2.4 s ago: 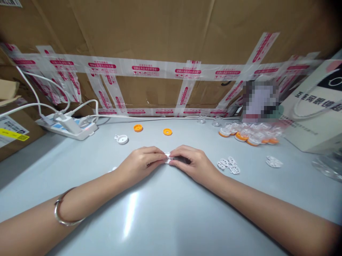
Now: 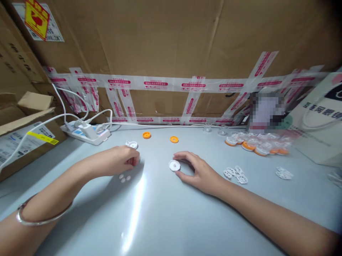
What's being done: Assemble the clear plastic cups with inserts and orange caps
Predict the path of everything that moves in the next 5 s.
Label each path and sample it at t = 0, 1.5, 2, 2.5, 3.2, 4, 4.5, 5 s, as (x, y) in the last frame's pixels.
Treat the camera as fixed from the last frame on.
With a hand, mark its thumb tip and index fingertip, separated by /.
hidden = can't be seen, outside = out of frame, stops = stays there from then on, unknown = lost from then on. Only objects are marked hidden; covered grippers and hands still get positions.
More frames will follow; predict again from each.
small white gear: (128, 178) hidden hidden hidden hidden (180, 164) (175, 167) (175, 168)
left hand: (130, 165)/(132, 169) (168, 167)/(172, 168) (166, 168)/(174, 169) (126, 180)/(129, 175) (148, 163)/(153, 167) (174, 175)/(174, 161) (173, 173)/(175, 166) (173, 174)/(175, 165)
right hand: (179, 172)/(175, 158) (176, 173)/(173, 159) (176, 173)/(173, 159) (176, 175)/(173, 160) (186, 157)/(184, 157) (183, 164)/(179, 166) (182, 168)/(177, 171) (181, 169)/(176, 171)

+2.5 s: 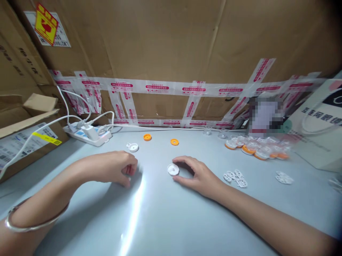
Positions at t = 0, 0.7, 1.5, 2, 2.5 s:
left hand: (126, 181)/(129, 177) (148, 165)/(153, 169) (173, 177)/(174, 163) (173, 176)/(175, 168) (173, 176)/(174, 168)
right hand: (176, 177)/(173, 163) (186, 160)/(184, 160) (183, 166)/(179, 168) (182, 171)/(176, 174) (181, 172)/(176, 174)

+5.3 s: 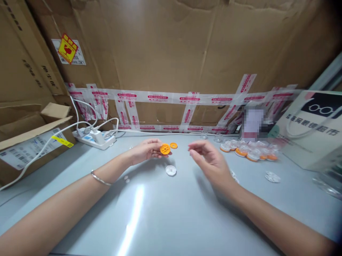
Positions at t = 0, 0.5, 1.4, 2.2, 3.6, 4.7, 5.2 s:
orange round cap: (165, 149) (170, 158) (172, 163) (173, 167) (172, 169) stops
white insert holder stem: (274, 178) (274, 178) (274, 178) (274, 178) (274, 178) hidden (192, 149)
left hand: (165, 145)/(163, 149) (173, 152)/(169, 158) (174, 160)/(171, 163) (174, 169)/(170, 169) (175, 176)/(175, 169) (171, 173)/(173, 165) (174, 167)/(175, 151)
right hand: (188, 157)/(186, 151) (176, 179)/(177, 165) (174, 176)/(175, 167) (173, 176)/(175, 168) (174, 176)/(173, 171) (262, 178)/(263, 179) (197, 143)/(194, 145)

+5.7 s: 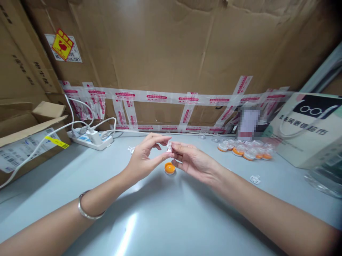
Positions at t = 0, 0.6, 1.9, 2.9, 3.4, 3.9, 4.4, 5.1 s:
white insert holder stem: (169, 147) (163, 141) (175, 154) (177, 154) (177, 157) (179, 157) (169, 144) (179, 156)
white perforated basket insert: (230, 173) (230, 173) (181, 148) (177, 153) (177, 157) (177, 155) (168, 143) (177, 155)
white perforated basket insert: (224, 174) (224, 174) (224, 174) (224, 174) (224, 174) (224, 174) (224, 174) (209, 150)
left hand: (171, 154)/(173, 138) (165, 147)/(166, 133) (175, 164)/(182, 149) (177, 160)/(181, 148) (176, 162)/(178, 155) (178, 165)/(181, 147) (169, 152)/(171, 137) (176, 164)/(181, 149)
right hand: (172, 144)/(172, 146) (216, 155)/(219, 156) (183, 147)/(177, 141) (178, 150)/(177, 142) (177, 153)/(176, 149) (178, 155)/(174, 148) (215, 156)/(215, 155) (208, 146)/(215, 148)

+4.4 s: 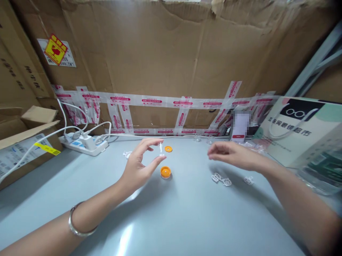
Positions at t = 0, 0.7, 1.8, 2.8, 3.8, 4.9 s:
white insert holder stem: (161, 149) (170, 161) (172, 163) (167, 156) (168, 162) (169, 162)
white perforated basket insert: (161, 147) (170, 159) (171, 162) (166, 155) hidden hidden
white perforated basket insert: (218, 176) (202, 153) (175, 158) (170, 155) (169, 161) (169, 160)
left hand: (163, 156)/(164, 142) (170, 168)/(174, 153) (172, 171)/(176, 155) (167, 162)/(171, 149) (167, 165)/(173, 157) (167, 179)/(165, 172)
right hand: (208, 159)/(209, 158) (201, 149)/(208, 151) (176, 154)/(175, 154) (173, 153)/(172, 151) (170, 159)/(166, 158) (169, 162)/(167, 157)

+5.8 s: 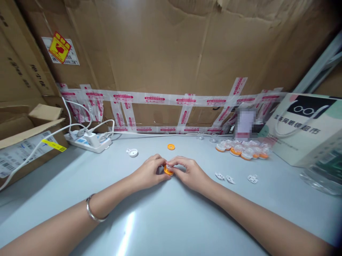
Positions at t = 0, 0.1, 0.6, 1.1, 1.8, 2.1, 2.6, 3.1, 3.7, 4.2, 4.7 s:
white round plastic base: hidden hidden hidden hidden hidden (172, 170) hidden hidden (169, 160) hidden hidden
orange round cap: (168, 171) (168, 171) (169, 170) (170, 171) (170, 170) (172, 166) (171, 150) (176, 160) (172, 155) (170, 153) (164, 142)
white insert holder stem: (169, 166) (169, 167) (170, 166) (171, 166) (170, 166) (172, 161) (172, 142) (175, 152) (175, 148) (172, 146) (163, 133)
white perforated basket insert: (170, 166) (170, 167) (170, 165) (171, 165) (170, 165) (172, 160) (172, 142) (175, 150) (176, 147) (173, 145) (163, 132)
clear plastic cup: (201, 137) (201, 137) (201, 137) (192, 141) (179, 148) (174, 157) (174, 138) (178, 148) (177, 146) (173, 144) (162, 132)
left hand: (170, 175)/(169, 171) (171, 177)/(170, 170) (174, 176)/(171, 170) (173, 176)/(171, 169) (173, 175)/(171, 168) (175, 172)/(176, 165) (173, 157)/(176, 154) (179, 167)/(180, 168) (176, 160)/(177, 158) (176, 158)/(176, 158) (166, 145)/(171, 143)
right hand: (170, 168)/(166, 169) (170, 168)/(166, 169) (172, 167)/(166, 162) (200, 133)/(200, 129) (182, 147)/(181, 142) (176, 159)/(173, 151) (178, 143)/(171, 134) (183, 152)/(175, 147) (173, 151)/(180, 148) (175, 143)/(182, 144) (173, 144)/(167, 143)

